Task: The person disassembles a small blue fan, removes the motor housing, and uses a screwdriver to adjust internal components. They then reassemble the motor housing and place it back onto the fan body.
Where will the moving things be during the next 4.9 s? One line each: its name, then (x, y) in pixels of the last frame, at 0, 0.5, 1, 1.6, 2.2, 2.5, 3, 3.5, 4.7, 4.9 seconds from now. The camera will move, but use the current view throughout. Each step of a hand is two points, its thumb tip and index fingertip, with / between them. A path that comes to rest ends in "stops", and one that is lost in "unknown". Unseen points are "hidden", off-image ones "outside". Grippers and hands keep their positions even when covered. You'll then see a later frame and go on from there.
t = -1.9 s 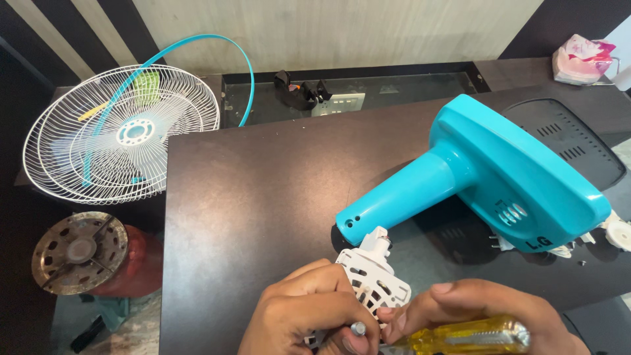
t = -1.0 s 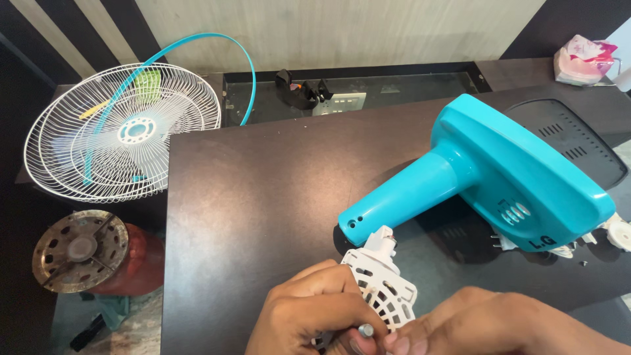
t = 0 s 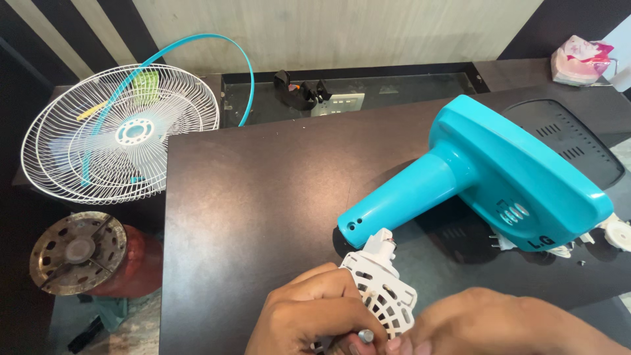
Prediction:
white fan motor housing: (371, 304) (372, 303) (372, 303) (371, 303) (372, 306) (370, 305) (371, 307) (371, 307) (386, 303) (392, 310)
yellow screwdriver: hidden hidden hidden hidden hidden hidden (405, 354) outside (439, 344) (445, 342)
left hand: (382, 334)/(372, 339) (380, 337)/(368, 333) (382, 329)/(371, 336) (380, 338)/(370, 342) (381, 329)/(370, 332) (380, 333)/(368, 337) (385, 332)/(374, 342) (385, 329)/(372, 339) (394, 322)/(386, 321) (396, 319)/(394, 326)
right hand: outside/(408, 354) (460, 347)/(435, 353) (403, 323)/(388, 329) (456, 349)/(419, 342) (423, 346)/(395, 341) (440, 343)/outside outside/(461, 345) outside outside/(416, 351) outside/(431, 304)

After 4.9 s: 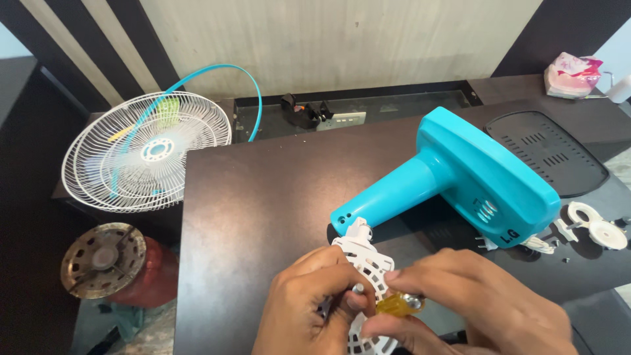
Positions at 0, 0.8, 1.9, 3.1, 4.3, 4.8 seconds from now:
white fan motor housing: (361, 286) (359, 322) (363, 320) (358, 332) (356, 338) (345, 310)
yellow screwdriver: (396, 304) (399, 341) (395, 323) (396, 309) (411, 312) (447, 245)
left hand: (364, 293)/(362, 299) (366, 292)/(361, 309) (376, 294)/(371, 288) (311, 343)/(358, 272) (302, 350)/(353, 282) outside/(307, 272)
right hand: (381, 328)/(385, 273) (416, 350)/(409, 314) (399, 330)/(400, 298) (395, 315)/(405, 288) (391, 320)/(407, 281) (465, 236)/(480, 208)

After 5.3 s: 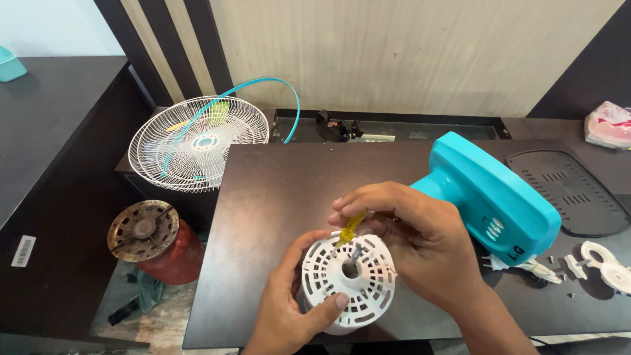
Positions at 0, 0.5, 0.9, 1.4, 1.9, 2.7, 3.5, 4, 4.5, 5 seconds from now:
white fan motor housing: (349, 281) (347, 283) (347, 283) (344, 284) (348, 272) (343, 275) (330, 278) (344, 277) stops
yellow screwdriver: (350, 230) (348, 235) (346, 240) (333, 245) (461, 235) (570, 278) (564, 259) (576, 277) (565, 318) (419, 276)
left hand: (344, 299)/(329, 236) (342, 299)/(329, 235) (341, 299)/(330, 236) (340, 298)/(326, 235) (344, 292)/(327, 231) (353, 337)/(311, 238) (362, 335)/(309, 252) (373, 332)/(315, 252) (353, 330)/(329, 243) (339, 318)/(319, 248)
right hand: (360, 231)/(350, 214) (353, 244)/(343, 223) (346, 266)/(340, 230) (346, 252)/(330, 230) (472, 219)/(481, 183) (558, 282)/(559, 263) (539, 255)/(548, 251) (557, 268)/(563, 264) (514, 279)/(509, 268) (404, 277)/(378, 250)

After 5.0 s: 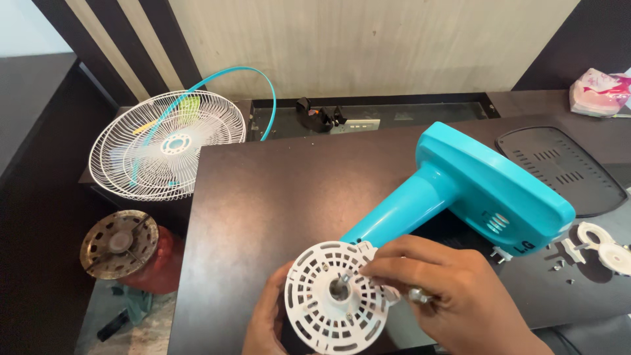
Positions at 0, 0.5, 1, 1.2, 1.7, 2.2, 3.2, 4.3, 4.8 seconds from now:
yellow screwdriver: (418, 295) (394, 304) (413, 296) (417, 304) (414, 303) (448, 284) (421, 315) (419, 323) (416, 322)
small metal screw: hidden hidden hidden hidden hidden (403, 268) (391, 290) (390, 296) (388, 296)
left hand: (333, 345)/(305, 262) (316, 316)/(305, 263) (319, 321)/(310, 263) (318, 321)/(310, 265) (319, 319)/(309, 265) (310, 316)/(302, 262) (334, 293)/(331, 283) (344, 315)/(352, 308) (346, 319)/(349, 318)
right hand: (401, 295)/(370, 270) (400, 306)/(364, 280) (394, 306)/(366, 284) (395, 308)/(375, 285) (388, 292)/(378, 276) (410, 266)/(406, 263) (394, 281)/(393, 280) stops

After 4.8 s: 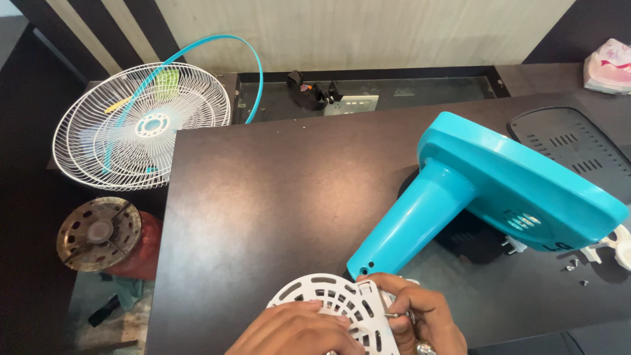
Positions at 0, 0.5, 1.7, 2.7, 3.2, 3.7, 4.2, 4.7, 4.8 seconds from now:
white fan motor housing: (335, 316) (327, 320) (330, 337) (342, 336) (339, 347) stops
yellow screwdriver: (424, 348) (417, 350) outside hidden hidden hidden hidden outside outside
small metal screw: (391, 316) (386, 314) (380, 326) hidden hidden hidden hidden hidden hidden
left hand: (345, 350)/(348, 348) (316, 335)/(315, 339) (292, 346)/(302, 297) (332, 344)/(314, 343) outside/(312, 349) (295, 346)/(295, 332) (276, 316)/(279, 304) (296, 351)/(314, 346) (294, 351)/(310, 354)
right hand: (395, 302)/(396, 301) (385, 310)/(392, 302) (389, 323)/(396, 317) outside outside outside outside outside outside

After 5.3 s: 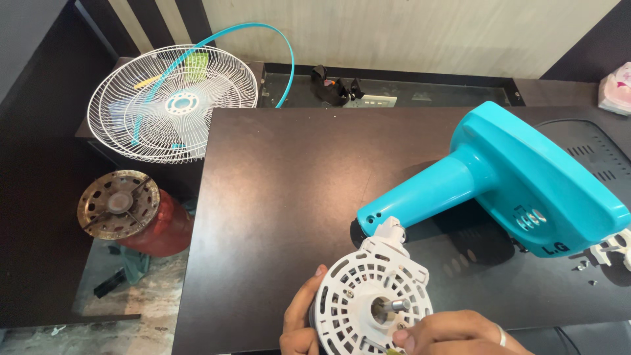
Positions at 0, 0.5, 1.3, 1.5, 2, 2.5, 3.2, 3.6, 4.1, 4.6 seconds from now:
white fan motor housing: (372, 301) (370, 298) (370, 296) (373, 296) (380, 299) (385, 300) (381, 300) (378, 297) (381, 295) (377, 297)
yellow screwdriver: (393, 350) (384, 350) (390, 344) (397, 342) (399, 344) (411, 341) (524, 320) (569, 313) (530, 321) (458, 322)
left hand: (323, 314)/(341, 326) (320, 310)/(337, 327) (324, 311)/(319, 328) (326, 309)/(320, 325) (335, 312)/(327, 326) (327, 316)/(326, 322) (329, 312)/(320, 328) (303, 317)/(303, 326) (351, 320)/(356, 312) (350, 320)/(366, 311)
right hand: outside/(425, 351) outside/(406, 354) (434, 346)/(412, 330) (423, 348)/(394, 317) outside/(411, 329) (432, 347)/(413, 323) (580, 281)/(521, 286) (591, 297)/(558, 277) (562, 307)/(558, 272) (452, 328)/(433, 285)

